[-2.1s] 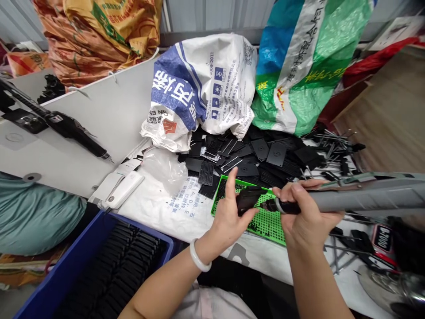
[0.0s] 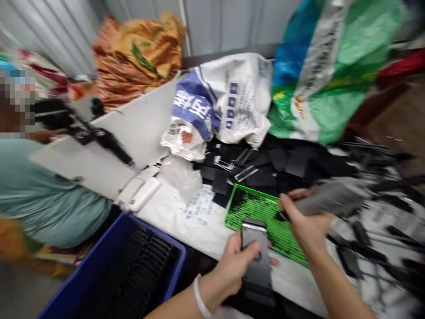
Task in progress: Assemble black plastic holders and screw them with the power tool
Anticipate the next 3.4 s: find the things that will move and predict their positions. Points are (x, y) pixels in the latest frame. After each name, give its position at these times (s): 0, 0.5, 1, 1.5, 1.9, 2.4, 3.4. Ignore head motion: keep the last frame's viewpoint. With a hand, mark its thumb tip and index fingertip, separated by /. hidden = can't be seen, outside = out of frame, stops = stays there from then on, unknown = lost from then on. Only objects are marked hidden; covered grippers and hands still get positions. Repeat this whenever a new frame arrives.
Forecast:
grey electric screwdriver: (327, 198) (319, 202) (334, 213) (343, 200) (321, 205) (371, 208) (328, 205)
assembled black plastic holder: (256, 261) (258, 248) (258, 247) (255, 248) (257, 248) (257, 248) (253, 250)
left hand: (264, 243)/(259, 238) (265, 230)/(261, 229) (267, 231)/(260, 227) (265, 232)/(260, 230) (266, 231)/(260, 228) (267, 231)/(260, 229) (260, 233)/(255, 226)
right hand: (284, 190)/(288, 190) (277, 196)/(286, 199) (275, 204)/(291, 209) (278, 204)/(291, 203) (279, 198)/(288, 201) (292, 197)/(308, 199) (266, 207)/(279, 206)

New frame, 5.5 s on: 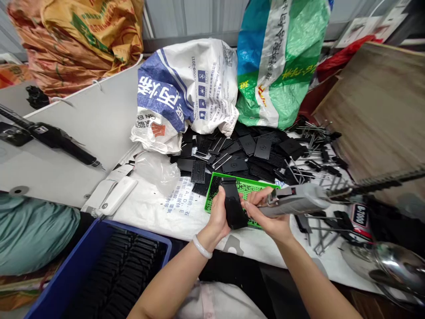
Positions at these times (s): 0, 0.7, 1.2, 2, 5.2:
grey electric screwdriver: hidden (280, 189) (314, 191) (309, 180) hidden
assembled black plastic holder: (233, 203) (221, 197) (226, 197) (225, 195) hidden
left hand: (220, 184)/(237, 192) (208, 181)/(226, 186) (218, 178)/(235, 186) (213, 179)/(230, 185) unknown

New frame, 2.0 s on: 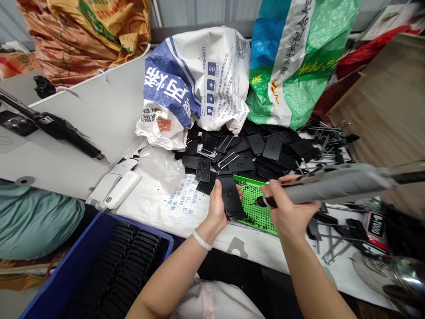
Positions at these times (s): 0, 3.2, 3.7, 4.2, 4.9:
black ribbed holder base: hidden hidden hidden (184, 147) (212, 191)

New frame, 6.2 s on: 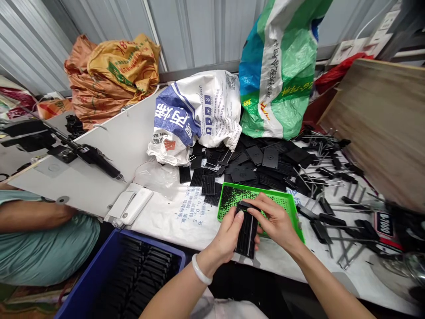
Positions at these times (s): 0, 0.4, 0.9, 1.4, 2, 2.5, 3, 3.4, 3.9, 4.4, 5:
black ribbed holder base: (246, 235) (250, 236) (248, 236) (244, 238) (219, 205) (254, 234) (256, 243) (246, 244) (245, 250) (249, 240) (244, 241)
black clamp with two metal rods: (248, 208) (249, 211) (248, 211) (248, 213) (227, 224) (257, 259) (258, 272) (248, 270) (248, 275) (251, 263) (243, 265)
black clamp with two metal rods: hidden hidden hidden hidden hidden hidden (265, 165) (283, 173) (229, 166) stops
black clamp with two metal rods: hidden hidden hidden hidden hidden hidden hidden hidden hidden (301, 205) (275, 220)
left hand: (243, 210)/(248, 211) (252, 217)/(251, 215) (248, 215)/(248, 213) (244, 218)/(248, 215) (214, 190)/(218, 188) (248, 212)/(251, 208) (248, 219)/(254, 221) (239, 222)/(244, 222) (246, 229)/(248, 229) (248, 217)/(249, 219) (246, 226)/(249, 223)
right hand: (250, 208)/(242, 200) (253, 210)/(244, 202) (248, 219)/(244, 207) (252, 215)/(243, 205) (282, 186)/(281, 186) (281, 169)/(273, 161) (265, 165)/(267, 163) (289, 176)/(290, 175) (280, 174)/(283, 180) (288, 206)/(287, 207) (270, 221)/(262, 215)

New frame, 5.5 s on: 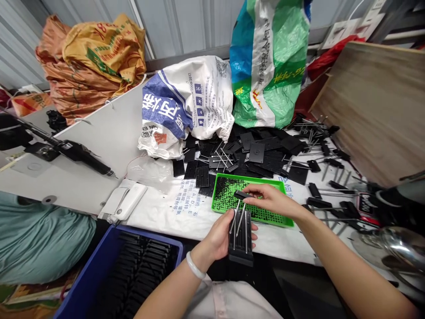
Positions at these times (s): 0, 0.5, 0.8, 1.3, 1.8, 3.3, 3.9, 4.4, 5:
black ribbed holder base: (240, 235) (243, 236) (245, 235) (247, 238) (245, 239) (238, 231) (227, 218) stops
black clamp with two metal rods: (240, 258) (243, 258) (247, 259) (248, 265) (245, 266) (241, 257) (234, 239) stops
black clamp with two metal rods: (242, 197) (243, 203) (243, 204) (244, 208) (243, 209) (233, 204) (218, 195) stops
black plastic cover plate: hidden hidden hidden hidden hidden hidden (257, 173) (245, 204) (244, 207)
left hand: (232, 208)/(250, 221) (235, 210)/(249, 217) (238, 213)/(254, 222) (244, 216)/(248, 216) (243, 213)/(248, 216) (235, 209)/(237, 208) (232, 208)/(225, 201) (237, 211)/(226, 195) (217, 200)/(226, 195)
right hand: (242, 200)/(240, 197) (243, 204)/(238, 204) (242, 206)/(236, 206) (247, 208)/(237, 205) (248, 210)/(236, 205) (246, 196)/(239, 191) (262, 168)/(256, 170) (241, 212)/(245, 191) (239, 218)/(242, 199)

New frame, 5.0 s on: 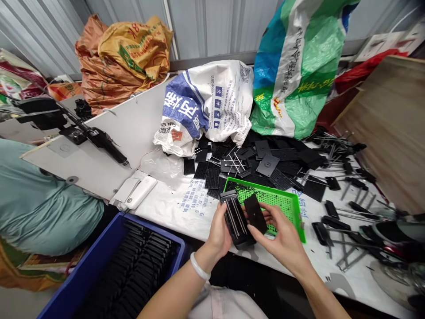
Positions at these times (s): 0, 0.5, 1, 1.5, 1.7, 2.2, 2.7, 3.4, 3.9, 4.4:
black plastic cover plate: (255, 214) (256, 213) (238, 217) (238, 217) (237, 216) (236, 218) (237, 221) (237, 223) (239, 222) (245, 217)
left hand: (228, 202)/(236, 200) (221, 202)/(240, 203) (221, 204)/(234, 198) (222, 202)/(235, 197) (223, 203)/(233, 199) (225, 204)/(228, 198) (224, 204)/(237, 204) (225, 206)/(237, 205) (224, 206)/(241, 205) (220, 204)/(232, 198)
right hand: (248, 224)/(253, 205) (253, 222)/(259, 203) (236, 221)/(244, 205) (232, 224)/(241, 206) (232, 223)/(242, 205) (232, 225)/(240, 206) (248, 226)/(242, 225) (247, 225)/(242, 222) (236, 232)/(245, 211) (246, 227)/(254, 209)

